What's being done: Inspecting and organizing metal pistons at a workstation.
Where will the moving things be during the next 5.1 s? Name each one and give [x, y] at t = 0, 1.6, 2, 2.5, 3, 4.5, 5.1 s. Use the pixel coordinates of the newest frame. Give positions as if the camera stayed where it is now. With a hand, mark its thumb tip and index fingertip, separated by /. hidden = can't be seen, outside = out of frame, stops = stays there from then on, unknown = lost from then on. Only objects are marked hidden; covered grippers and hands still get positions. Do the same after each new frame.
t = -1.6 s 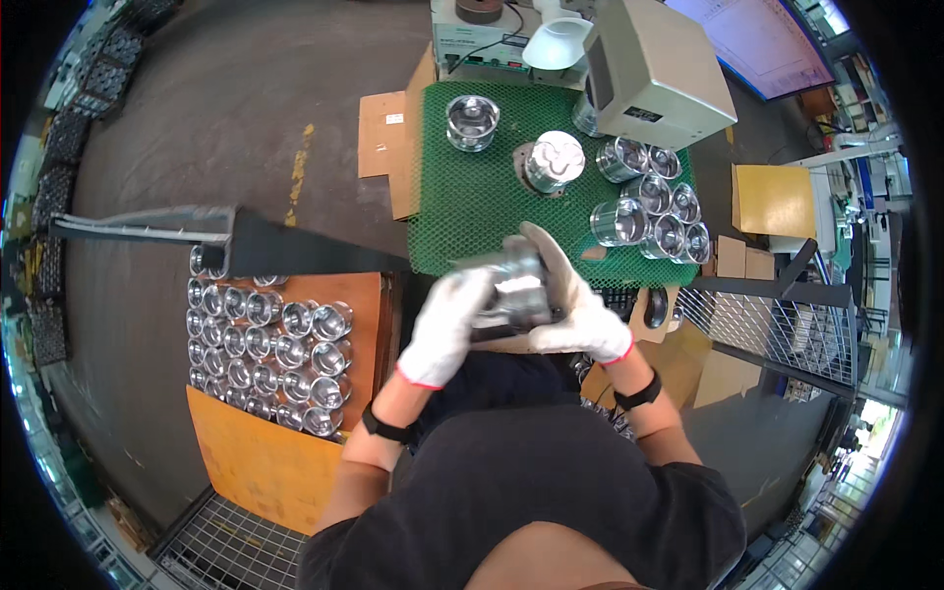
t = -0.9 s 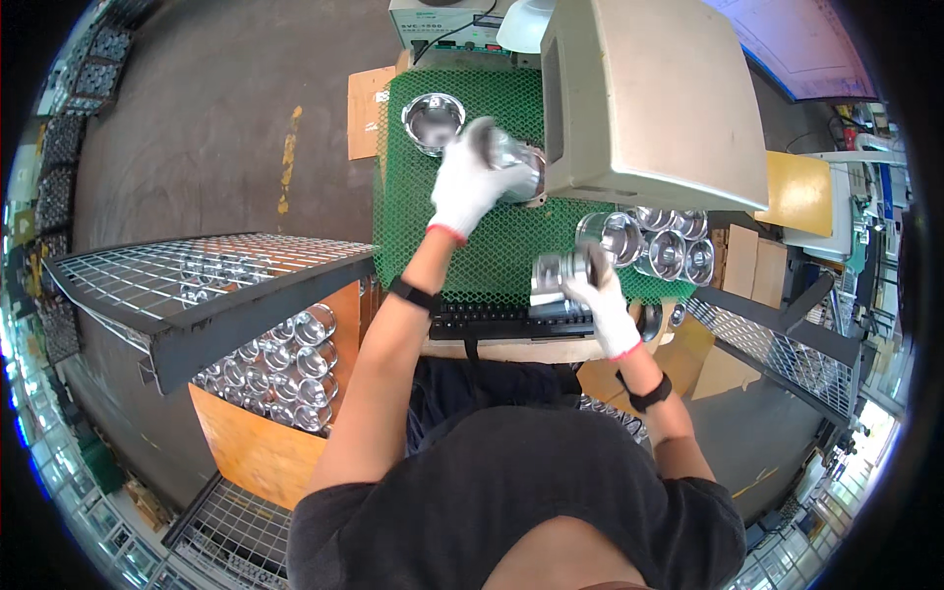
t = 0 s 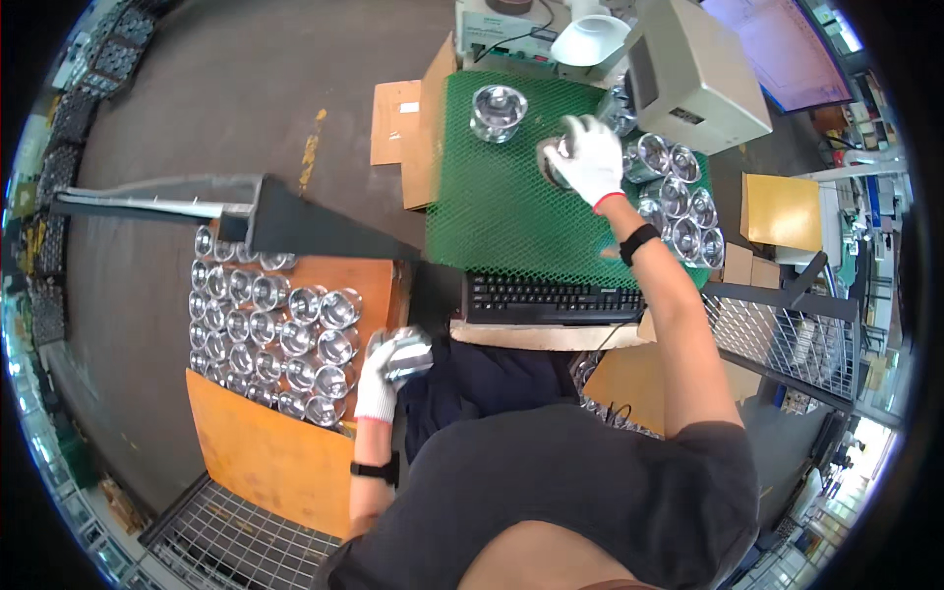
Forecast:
shiny metal piston: [562, 159] [581, 156] [581, 156] [581, 156] [581, 156] [444, 309] [430, 316]
shiny metal piston: [404, 355] [487, 156] stops
shiny metal piston: [651, 215] [651, 215] [650, 221] [565, 304] [419, 300] [574, 149] [577, 154]
left hand: [392, 348]/[390, 332] [433, 289]/[444, 285] [483, 262]/[484, 260] [421, 318]/[429, 307] [362, 287]/[394, 262] [448, 304]/[423, 277] [424, 307]/[424, 284]
right hand: [555, 147]/[570, 121] [510, 191]/[509, 190] [633, 236]/[644, 226] [558, 313]/[564, 304] [470, 313]/[459, 287] [551, 153]/[573, 127] [561, 191]/[595, 158]

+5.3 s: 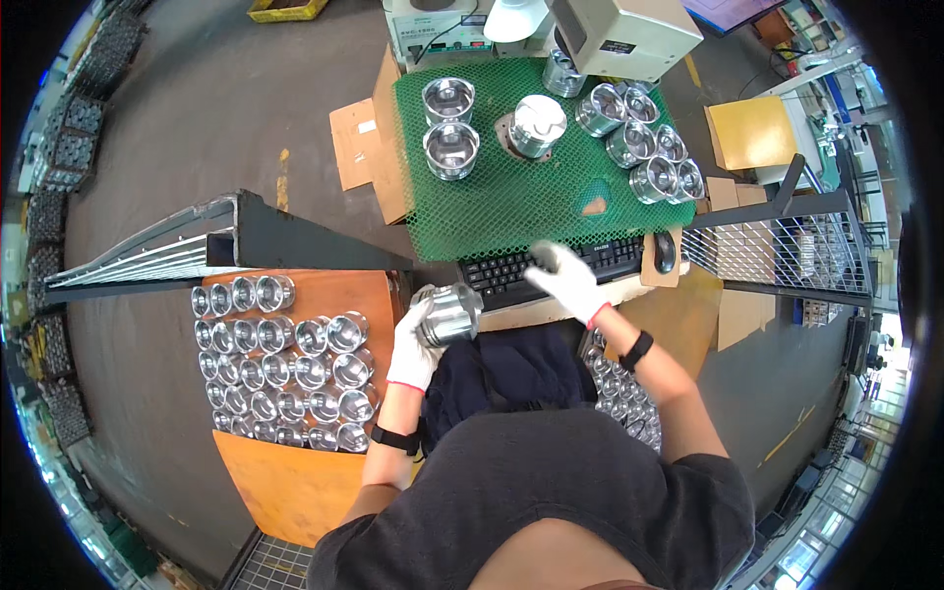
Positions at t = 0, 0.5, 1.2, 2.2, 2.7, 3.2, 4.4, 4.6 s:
shiny metal piston: [448, 314] [489, 286] [461, 195] stops
shiny metal piston: [537, 125] [537, 125] [537, 125] [537, 125] [537, 125] [537, 125] [415, 351] [408, 367]
shiny metal piston: [653, 178] [653, 178] [653, 178] [506, 308] [438, 291] [615, 269] [524, 128] [521, 126]
left hand: [425, 300]/[434, 286] [441, 294]/[452, 283] [445, 286]/[453, 282] [442, 284]/[456, 276] [386, 280]/[417, 262] [543, 194]/[525, 175] [402, 341]/[396, 329] [389, 360]/[383, 346]
right hand: [527, 269]/[532, 246] [513, 286]/[506, 287] [520, 230]/[520, 233] [521, 318]/[525, 306] [499, 308]/[478, 247] [626, 240]/[606, 245] [519, 132]/[513, 102] [516, 135]/[510, 101]

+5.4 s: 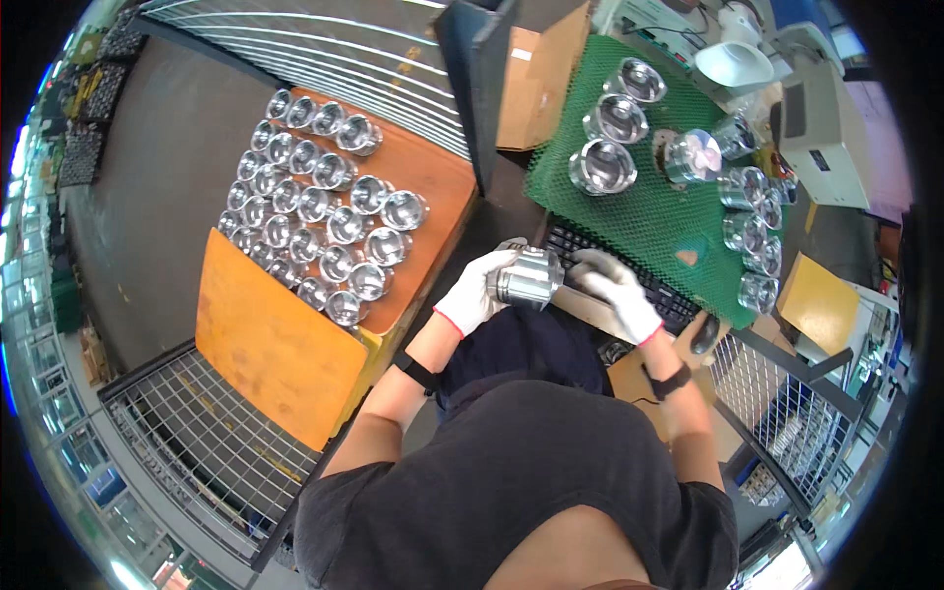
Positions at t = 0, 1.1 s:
shiny metal piston: [527, 277] [575, 214]
left hand: [511, 250]/[526, 242] [542, 205]/[563, 219]
right hand: [587, 278]/[582, 253] [584, 202]/[592, 172]

